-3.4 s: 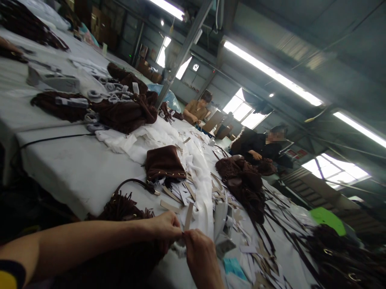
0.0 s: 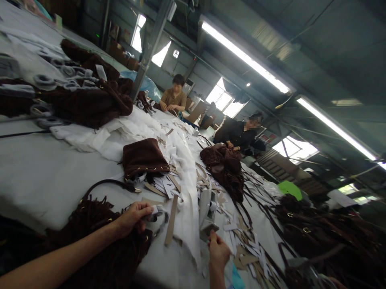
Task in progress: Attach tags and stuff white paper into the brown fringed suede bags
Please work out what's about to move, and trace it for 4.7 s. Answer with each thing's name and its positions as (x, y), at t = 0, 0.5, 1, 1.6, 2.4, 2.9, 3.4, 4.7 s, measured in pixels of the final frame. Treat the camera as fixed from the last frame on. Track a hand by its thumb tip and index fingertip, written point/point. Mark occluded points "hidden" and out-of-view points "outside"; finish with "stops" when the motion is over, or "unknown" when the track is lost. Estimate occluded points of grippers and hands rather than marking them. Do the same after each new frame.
coiled strap wrapped in white paper: (157, 219) (159, 219) (158, 216) (155, 214) (151, 212) (152, 210) (156, 213) (157, 213)
brown strap with metal clasp: (107, 181) (107, 181) (107, 181) (107, 181) (107, 181) (107, 181) (105, 180) (140, 206)
left hand: (155, 207)/(151, 213) (155, 209)/(154, 213) (155, 210)/(156, 212) (152, 206)/(150, 213) (151, 201)/(151, 208) (155, 207)/(156, 205) (134, 183)/(135, 175) (156, 194)/(149, 200)
right hand: (212, 229)/(210, 238) (168, 229)/(165, 235) (155, 212)/(151, 223) (151, 214)/(151, 217) (155, 211)/(155, 214) (156, 210)/(156, 203) (163, 211)/(169, 200) (163, 215)/(171, 205)

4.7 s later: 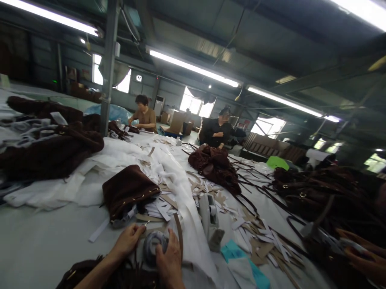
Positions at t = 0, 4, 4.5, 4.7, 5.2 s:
brown strap with metal clasp: (136, 245) hidden (149, 229) (150, 229) (145, 225)
white paper sleeve: hidden (153, 188) (155, 197) (159, 193) (163, 202)
right hand: (163, 244)/(169, 229) (154, 196)/(153, 199) (160, 205)/(162, 206) (163, 200)/(162, 203) (165, 202)/(168, 213)

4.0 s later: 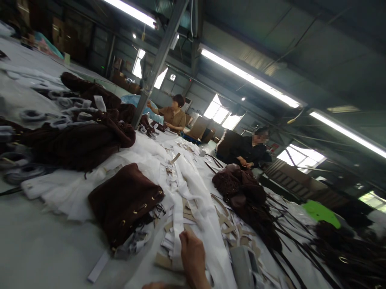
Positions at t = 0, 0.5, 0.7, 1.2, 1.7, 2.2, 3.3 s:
white paper sleeve: (179, 221) (177, 233) (184, 229) (196, 259) outside outside outside
right hand: (180, 236)/(177, 239) (183, 249)/(185, 251) (189, 245)/(186, 246) (202, 265)/(200, 282) outside outside outside

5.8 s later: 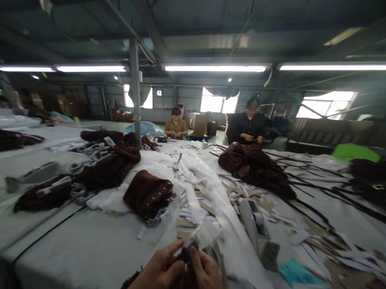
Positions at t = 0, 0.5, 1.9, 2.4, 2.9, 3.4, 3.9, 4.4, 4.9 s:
brown strap with metal clasp: (183, 254) (178, 247) (167, 248) (151, 240) (145, 252) (135, 253) (138, 267) (144, 260) (145, 269)
white paper sleeve: (202, 237) (185, 233) (174, 224) (167, 221) (154, 235) (151, 239) (151, 250) (150, 250) (151, 259)
left hand: (185, 259)/(186, 237) (177, 242)/(176, 242) (168, 242)/(169, 219) (141, 250)/(141, 258) (148, 246)/(152, 250) (119, 269)/(129, 258) (132, 276)/(139, 266) (133, 265)/(141, 255) (132, 268)/(137, 276)
right hand: (189, 246)/(186, 263) (183, 253)/(186, 248) (173, 238)/(169, 243) (165, 227)/(163, 234) (153, 245)/(151, 250) (151, 238)/(153, 245) (148, 262)/(148, 265) (141, 274)/(140, 276) (158, 254)/(156, 267)

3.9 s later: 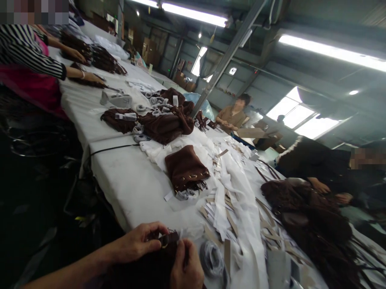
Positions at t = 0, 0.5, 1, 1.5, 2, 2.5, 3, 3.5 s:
brown strap with metal clasp: (169, 238) (173, 234) (171, 242) (192, 252) (201, 271) (201, 283) outside outside
white paper sleeve: (183, 233) (181, 231) (178, 238) (195, 248) (205, 269) (205, 283) outside outside
left hand: (165, 244)/(169, 237) (165, 232)/(171, 226) (164, 235)/(164, 242) (161, 244)/(158, 255) (160, 252)/(159, 262) unknown
right hand: (179, 243)/(175, 242) (169, 246)/(165, 243) (186, 240)/(177, 245) (219, 241)/(213, 242) (254, 275)/(249, 264) outside outside outside

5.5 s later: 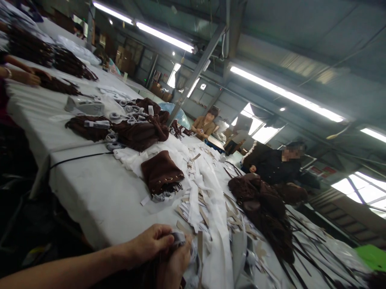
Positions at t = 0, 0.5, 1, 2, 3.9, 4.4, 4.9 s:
brown strap with metal clasp: (178, 238) (180, 245) (178, 247) (178, 247) hidden (170, 248) (170, 240)
white paper sleeve: (179, 238) (181, 244) (179, 246) (179, 245) hidden (171, 246) (172, 238)
left hand: (179, 237)/(173, 247) (173, 249)/(177, 251) (175, 245)/(175, 253) (178, 245)/(172, 248) unknown
right hand: (190, 232)/(178, 233) (183, 233)/(178, 243) (182, 234)/(173, 235) (179, 246)/(171, 254) unknown

